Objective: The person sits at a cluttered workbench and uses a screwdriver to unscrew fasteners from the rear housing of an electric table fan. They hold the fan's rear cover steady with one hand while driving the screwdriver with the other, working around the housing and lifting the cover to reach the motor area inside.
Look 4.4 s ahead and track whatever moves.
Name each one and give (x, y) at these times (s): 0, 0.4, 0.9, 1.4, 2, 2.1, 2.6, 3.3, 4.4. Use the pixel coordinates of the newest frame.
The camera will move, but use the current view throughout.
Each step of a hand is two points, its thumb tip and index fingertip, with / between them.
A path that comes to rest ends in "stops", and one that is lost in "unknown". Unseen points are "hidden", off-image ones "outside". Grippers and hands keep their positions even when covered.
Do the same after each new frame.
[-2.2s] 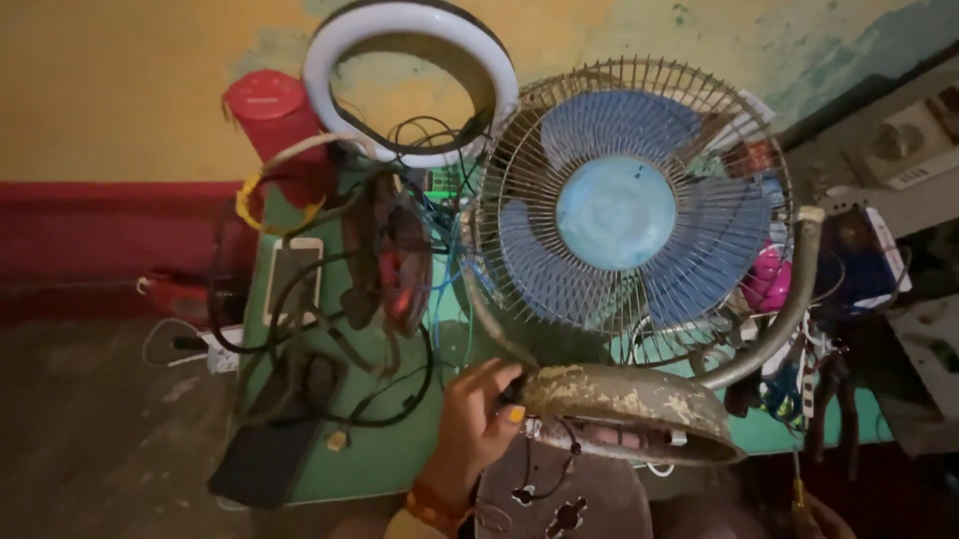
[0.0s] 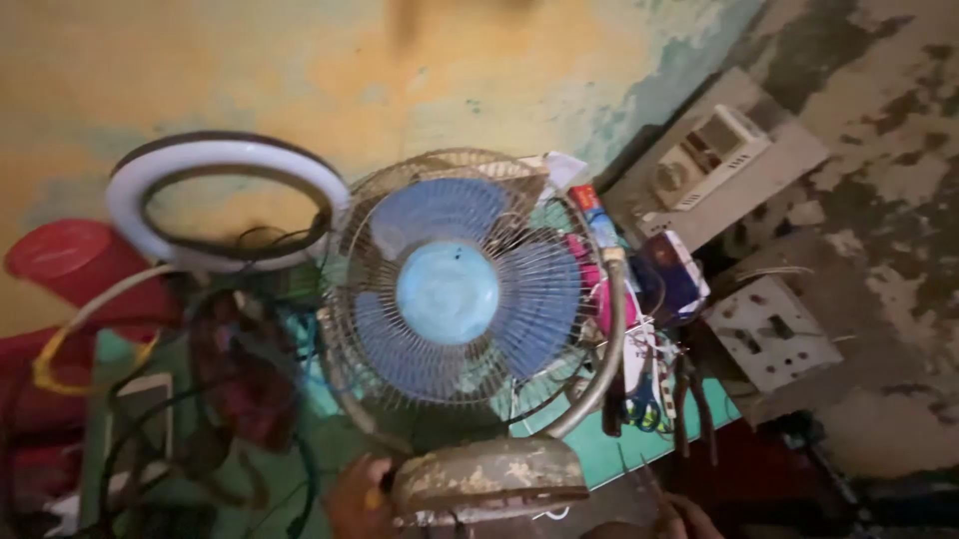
yellow-handled screwdriver: hidden (673, 496) (705, 518) outside outside outside outside stops
left hand: (373, 527)/(383, 499) (393, 492)/(403, 464) (393, 500)/(404, 471) outside outside/(429, 536) outside/(436, 536) outside/(443, 522) outside/(455, 507) outside/(325, 525)
right hand: (671, 510)/(664, 494) (682, 503)/(678, 496) (710, 538)/(702, 516) outside outside outside outside stops

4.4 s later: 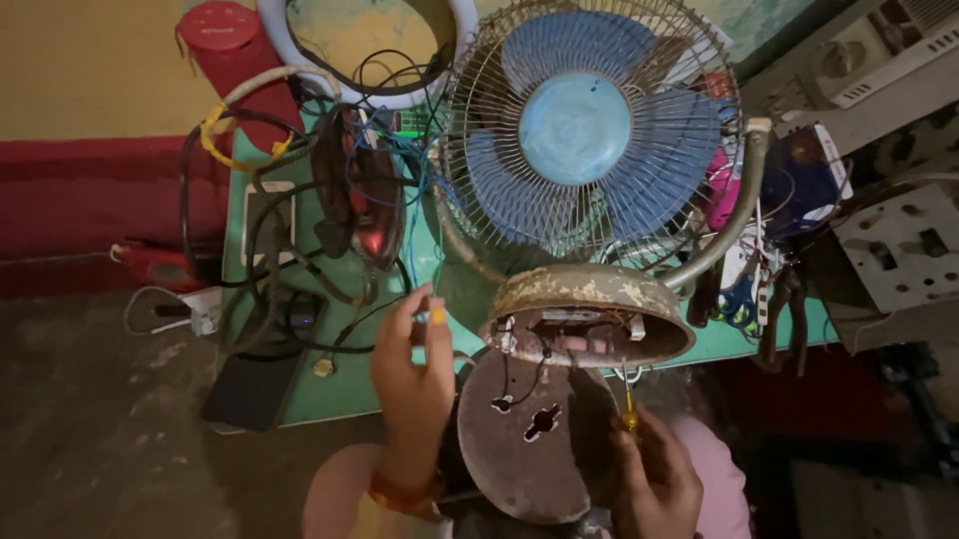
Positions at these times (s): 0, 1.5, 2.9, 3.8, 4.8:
yellow-handled screwdriver: (631, 416) (620, 411) (616, 414) (610, 418) (600, 417)
left hand: (441, 314)/(434, 288) (559, 339)/(521, 242) (552, 318)/(528, 261) (559, 327)/(529, 249) (538, 314)/(536, 301)
right hand: (623, 438)/(639, 408) (621, 434)/(628, 408) (621, 436)/(628, 410) (614, 442)/(620, 414) (603, 439)/(609, 411)

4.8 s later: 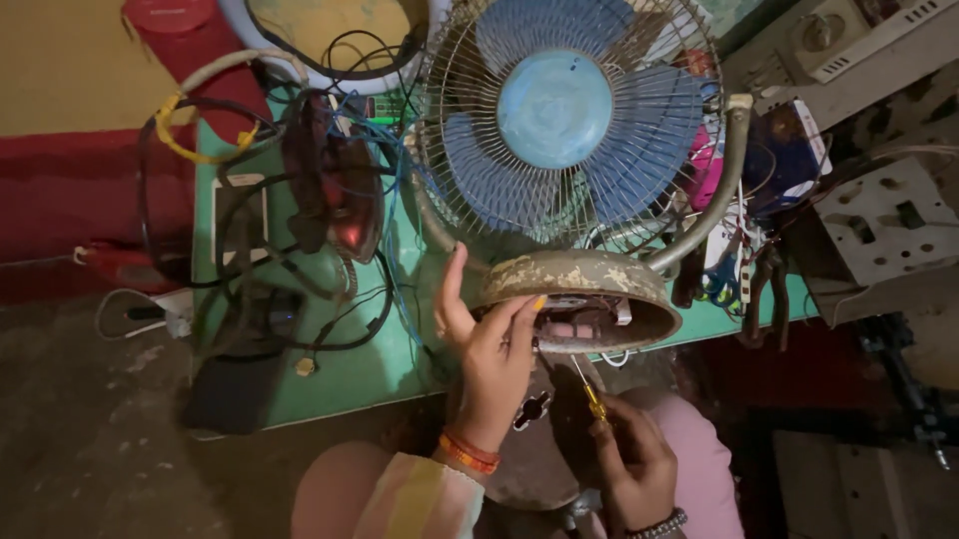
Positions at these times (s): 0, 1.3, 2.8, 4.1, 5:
yellow-handled screwdriver: (596, 406) (669, 435) (602, 358) (600, 357) (526, 395)
left hand: (532, 307)/(530, 294) (528, 307)/(524, 284) (502, 290)/(496, 239) stops
right hand: (601, 428)/(605, 399) (629, 412)/(650, 394) (571, 331)/(573, 336) (576, 324)/(570, 333) (525, 416)/(526, 389)

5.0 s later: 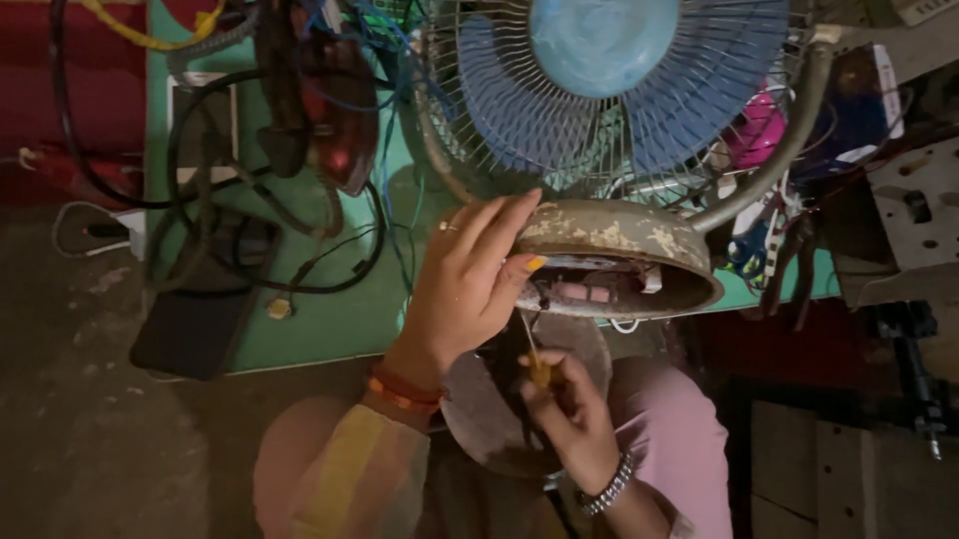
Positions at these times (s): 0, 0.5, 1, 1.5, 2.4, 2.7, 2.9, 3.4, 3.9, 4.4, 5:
yellow-handled screwdriver: (538, 368) (568, 360) (602, 350) (599, 353) (596, 357) (597, 359) (596, 357) (598, 341) (595, 340) (593, 345) (596, 354)
left hand: (530, 257)/(530, 192) (524, 256)/(534, 193) (531, 253)/(536, 192) (562, 271)/(516, 221) (544, 267)/(546, 268) (540, 265)/(546, 267) (541, 265)/(546, 265) (543, 264)/(547, 266) (544, 268)/(548, 267) (539, 268)/(549, 268) (537, 267)/(546, 263)
right hand: (535, 391)/(538, 362) (564, 390)/(568, 338) (612, 376)/(611, 330) (609, 379)/(610, 337) (608, 381)/(606, 341) (609, 383)/(606, 344) (610, 383)/(608, 343) (610, 367)/(610, 323) (605, 365)/(607, 322) (606, 367)/(605, 322) (597, 379)/(606, 337)

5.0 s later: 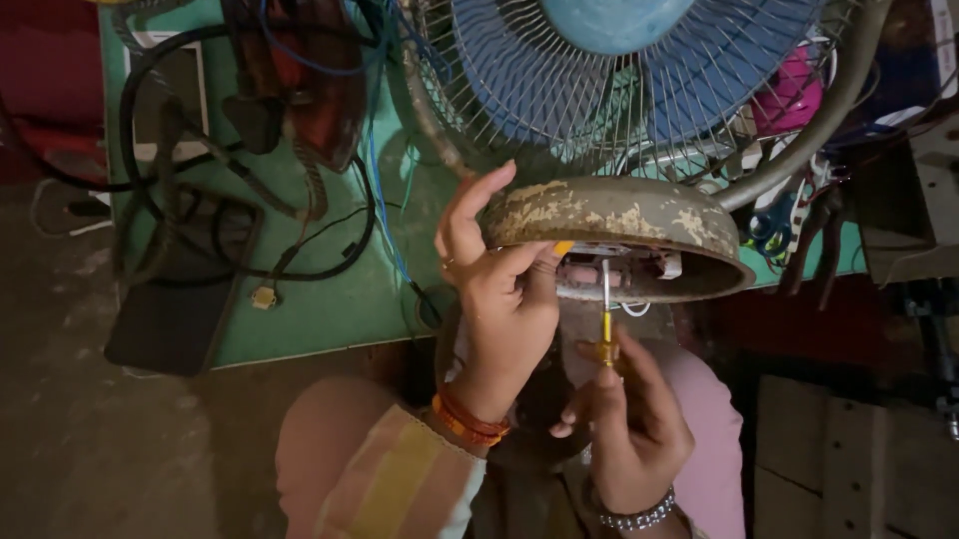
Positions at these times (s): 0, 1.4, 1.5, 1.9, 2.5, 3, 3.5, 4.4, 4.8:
yellow-handled screwdriver: (608, 346) (609, 347) (616, 347) (661, 353) (650, 284) (641, 275) (637, 280) (646, 310) (648, 302)
left hand: (544, 251)/(555, 247) (551, 243)/(557, 238) (551, 244)/(557, 239) (561, 254)/(557, 230) (584, 239)/(579, 237) (585, 240)/(571, 238) (580, 237)/(583, 236) (577, 239)/(591, 226) (585, 240)/(594, 224)
right hand: (610, 374)/(621, 327) (610, 381)/(622, 335) (617, 379)/(630, 335) (626, 339)/(651, 302) (623, 263)/(621, 267) (621, 257)/(619, 269) (617, 268)/(606, 271) (648, 322)/(659, 295) (648, 324)/(658, 289)

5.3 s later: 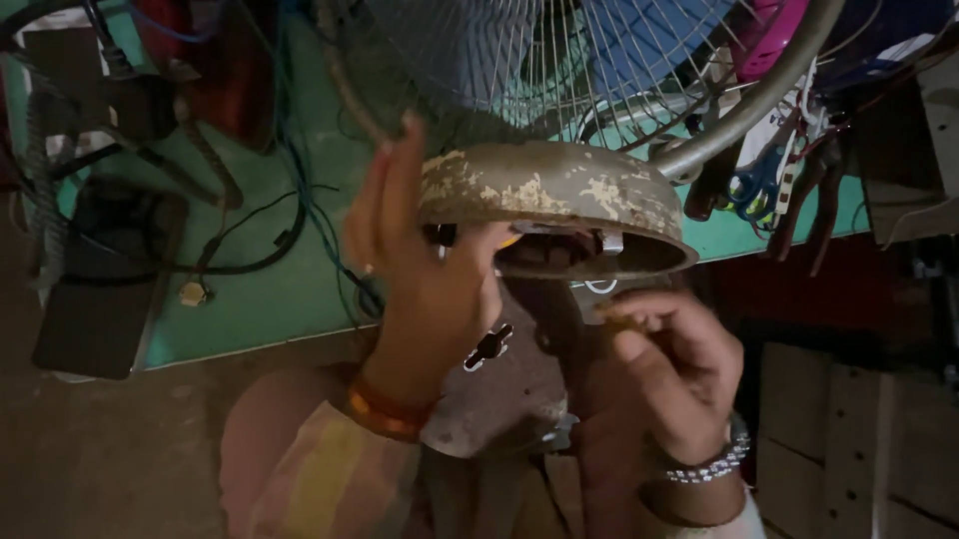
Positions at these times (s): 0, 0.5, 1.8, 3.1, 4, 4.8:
yellow-handled screwdriver: (626, 320) (637, 298) (590, 306) (575, 274) stops
left hand: (502, 221)/(509, 222) (531, 229)/(512, 229) (521, 214)/(489, 257) (517, 215)/(487, 262) (527, 218)/(492, 270) (504, 208)/(480, 264)
right hand: (623, 346)/(621, 315) (636, 325)/(641, 295) (558, 327)/(552, 235) (549, 279)/(549, 271) (559, 285)/(562, 253) (551, 303)/(536, 282)

